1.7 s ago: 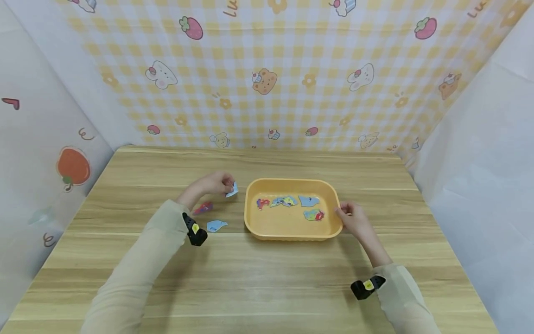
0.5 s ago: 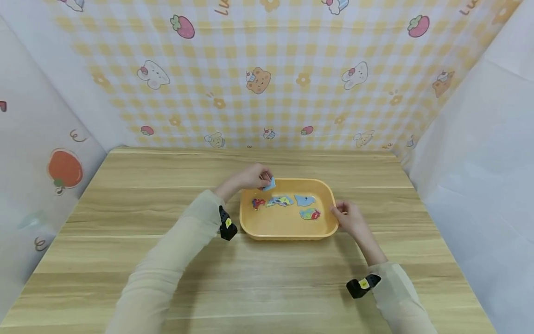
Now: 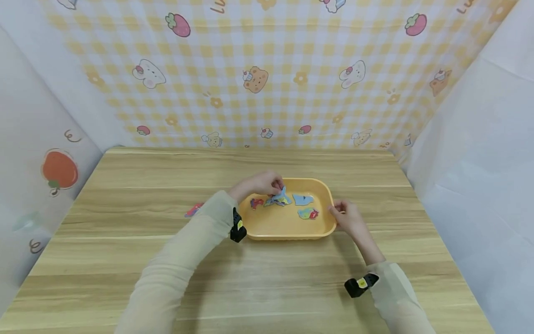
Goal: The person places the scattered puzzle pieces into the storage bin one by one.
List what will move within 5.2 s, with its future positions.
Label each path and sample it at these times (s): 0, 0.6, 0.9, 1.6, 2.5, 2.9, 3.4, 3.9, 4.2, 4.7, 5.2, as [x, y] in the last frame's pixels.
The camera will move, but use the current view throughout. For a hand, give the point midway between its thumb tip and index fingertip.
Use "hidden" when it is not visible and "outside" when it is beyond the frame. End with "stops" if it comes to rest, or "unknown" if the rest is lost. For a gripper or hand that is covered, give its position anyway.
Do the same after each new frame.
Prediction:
small light blue triangular puzzle piece: [281, 195] [288, 206] [288, 211] stops
pink and purple puzzle piece: [194, 210] [194, 210] [194, 210] [194, 210] [194, 210] [194, 210] [197, 211] [199, 209] [206, 205] [223, 190] [243, 189]
left hand: [279, 192] [287, 205] [288, 209] [285, 205] [213, 187] [197, 205] [195, 213] [199, 208] [205, 200] [224, 186] [244, 183]

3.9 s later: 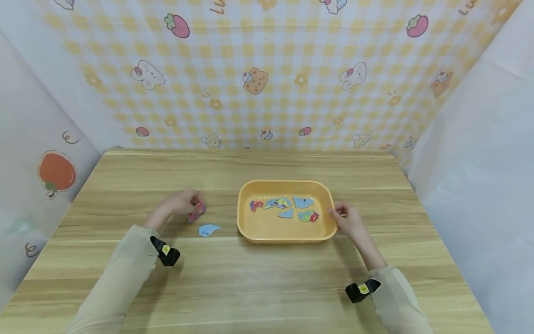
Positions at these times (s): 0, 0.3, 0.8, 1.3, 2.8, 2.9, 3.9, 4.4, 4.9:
pink and purple puzzle piece: [198, 212] [205, 208] [223, 193] [243, 191] [268, 213] [268, 213] [266, 218] stops
left hand: [199, 211] [204, 203] [224, 188] [243, 186] [271, 209] [271, 209] [269, 211] [266, 205] [244, 189]

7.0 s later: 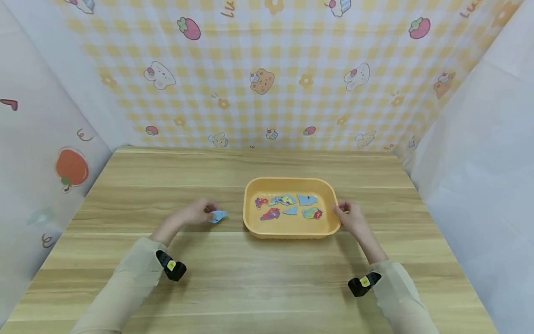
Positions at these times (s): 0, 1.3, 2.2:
light blue puzzle piece with dark marks: [219, 216] [270, 202] [289, 223]
left hand: [213, 216] [266, 201] [285, 220]

